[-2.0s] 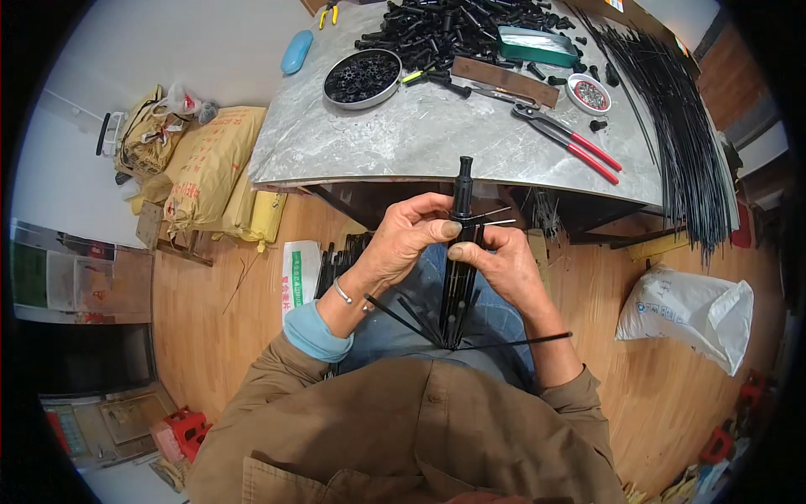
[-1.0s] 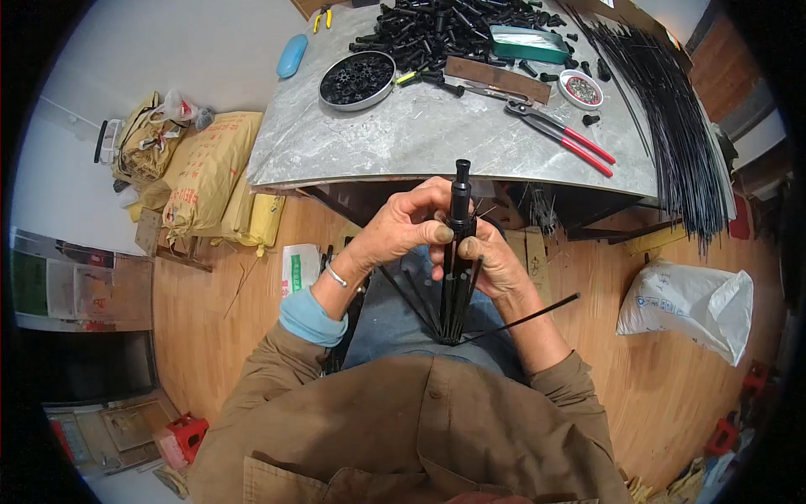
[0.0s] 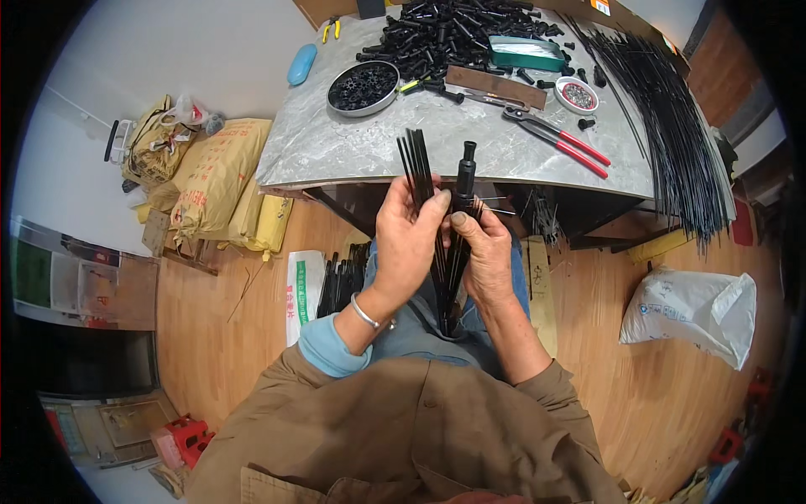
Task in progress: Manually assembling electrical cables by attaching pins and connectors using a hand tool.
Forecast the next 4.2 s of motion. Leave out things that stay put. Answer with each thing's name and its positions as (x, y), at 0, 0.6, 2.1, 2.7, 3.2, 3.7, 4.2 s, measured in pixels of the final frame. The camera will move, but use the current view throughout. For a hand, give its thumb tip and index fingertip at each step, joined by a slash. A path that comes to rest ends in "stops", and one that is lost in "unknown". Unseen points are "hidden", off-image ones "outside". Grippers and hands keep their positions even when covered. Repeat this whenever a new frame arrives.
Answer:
left hand: (452, 201)/(443, 181) (463, 209)/(462, 196) (446, 216)/(441, 195) (426, 223)/(442, 197) (443, 216)/(443, 196) stops
right hand: (454, 214)/(451, 199) (456, 223)/(471, 225) (446, 224)/(446, 232) (447, 220)/(456, 237) (443, 230)/(440, 237) (447, 228)/(448, 240) (452, 232)/(453, 243)

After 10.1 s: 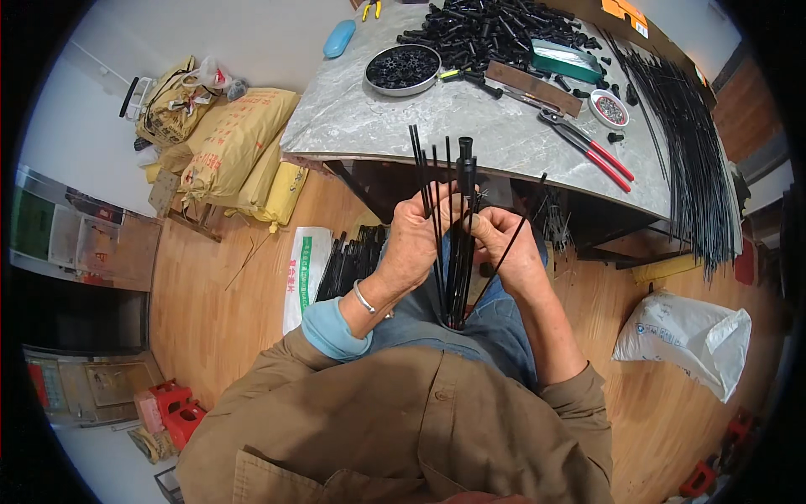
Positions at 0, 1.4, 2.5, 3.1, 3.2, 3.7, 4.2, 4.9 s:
left hand: (459, 205)/(472, 194) (462, 190)/(461, 180) (467, 200)/(480, 190) (462, 196)/(483, 194) (464, 195)/(484, 194) (461, 200)/(479, 196) (453, 189)/(481, 196) (452, 185)/(482, 189)
right hand: (467, 216)/(474, 236) (466, 209)/(466, 224) (468, 218)/(483, 239) (468, 222)/(482, 237) (469, 222)/(481, 238) (463, 226)/(476, 241) (461, 208)/(468, 185) (492, 204)/(489, 213)

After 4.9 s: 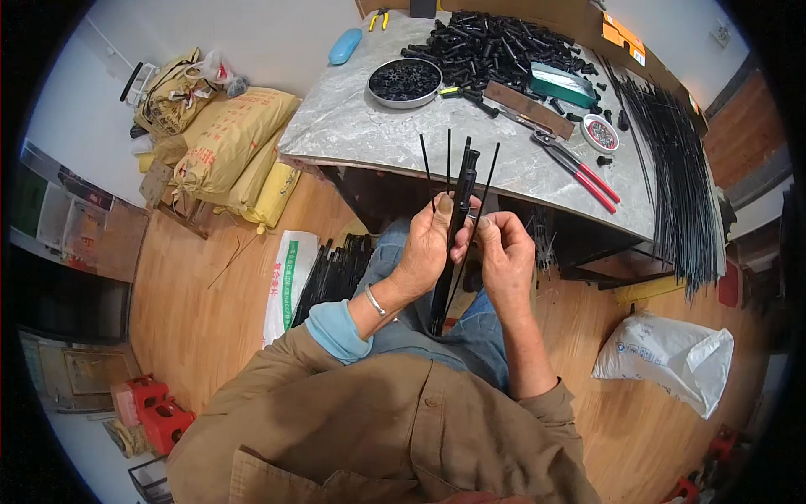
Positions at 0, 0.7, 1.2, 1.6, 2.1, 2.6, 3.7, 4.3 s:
red-handled pincer pliers: (578, 169) (578, 169) (578, 169) (573, 164) (589, 165) (532, 249) (524, 277) (505, 309)
left hand: (445, 197)/(473, 204) (450, 204)/(478, 204) (455, 201)/(478, 213) (442, 192)/(475, 218) (447, 190)/(479, 212) (450, 192)/(484, 210) (457, 205)/(487, 234) (454, 208)/(490, 241)
right hand: (483, 217)/(478, 226) (500, 210)/(496, 212) (461, 235)/(463, 234) (587, 167)/(591, 166) (586, 184)/(591, 192) (554, 268)/(563, 256) (529, 306)/(531, 300) (511, 325)/(497, 342)

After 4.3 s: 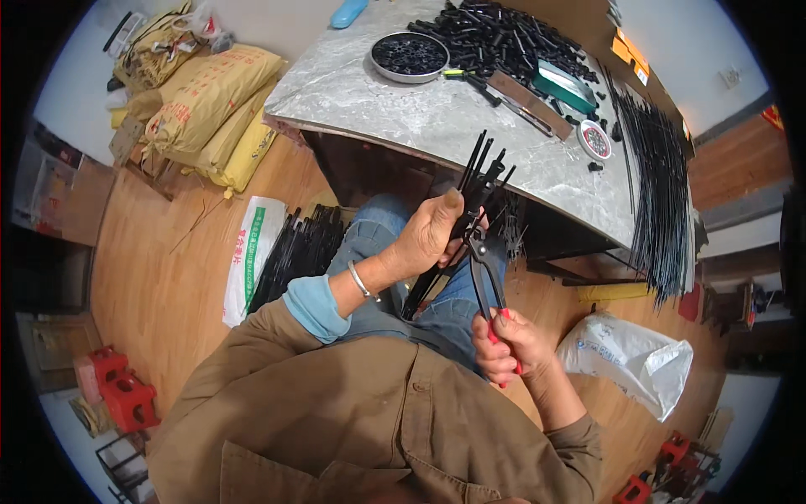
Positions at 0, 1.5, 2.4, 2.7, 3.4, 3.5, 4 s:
red-handled pincer pliers: (490, 300) (531, 263) (527, 210) (532, 239) (534, 258) (532, 261) (496, 260)
left hand: (459, 194)/(484, 231) (457, 189)/(493, 207) (475, 199)/(496, 226) (466, 193)/(480, 226) (472, 195)/(476, 231) (471, 193)/(475, 231) (456, 184)/(471, 225)
right hand: (498, 317)/(482, 332) (526, 282)/(535, 275) (495, 220)/(496, 222) (524, 257)/(532, 249) (557, 283)/(562, 268) (550, 285)/(556, 274) (495, 283)/(513, 274)

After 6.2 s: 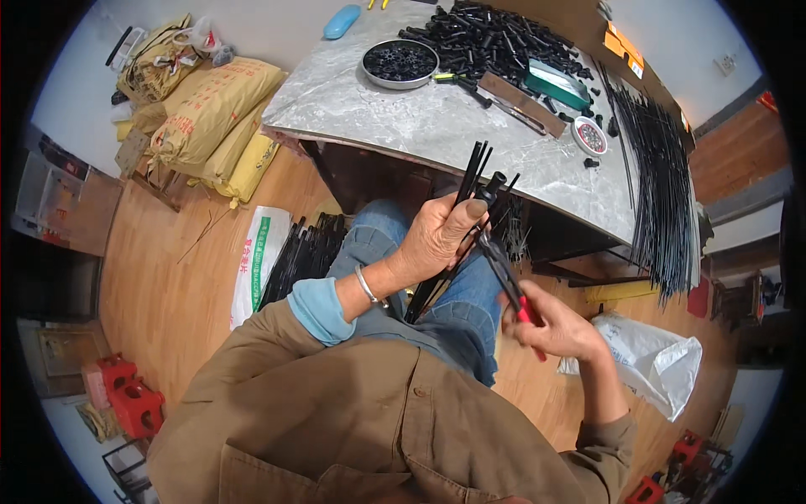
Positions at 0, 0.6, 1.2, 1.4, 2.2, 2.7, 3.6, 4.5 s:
black umbrella rib and shaft assembly: (456, 242) (449, 241) (455, 240) (455, 240) (455, 240) (442, 225) (444, 204) (441, 226)
red-handled pincer pliers: (511, 290) (523, 272) (511, 295) (511, 294) (507, 295) (509, 273) (595, 118) (510, 208)
left hand: (477, 202)/(485, 230) (470, 204)/(480, 230) (468, 201)/(480, 239) (469, 198)/(482, 238) (473, 201)/(485, 238) (457, 174)/(470, 214) (448, 160)/(464, 204) (452, 188)/(473, 197)
right hand: (508, 340)/(511, 334) (513, 319)/(513, 312) (514, 308)/(492, 301) (511, 310)/(490, 307) (500, 299)/(486, 325) (514, 275)/(522, 280) (594, 129)/(601, 132) (497, 183)/(480, 203)

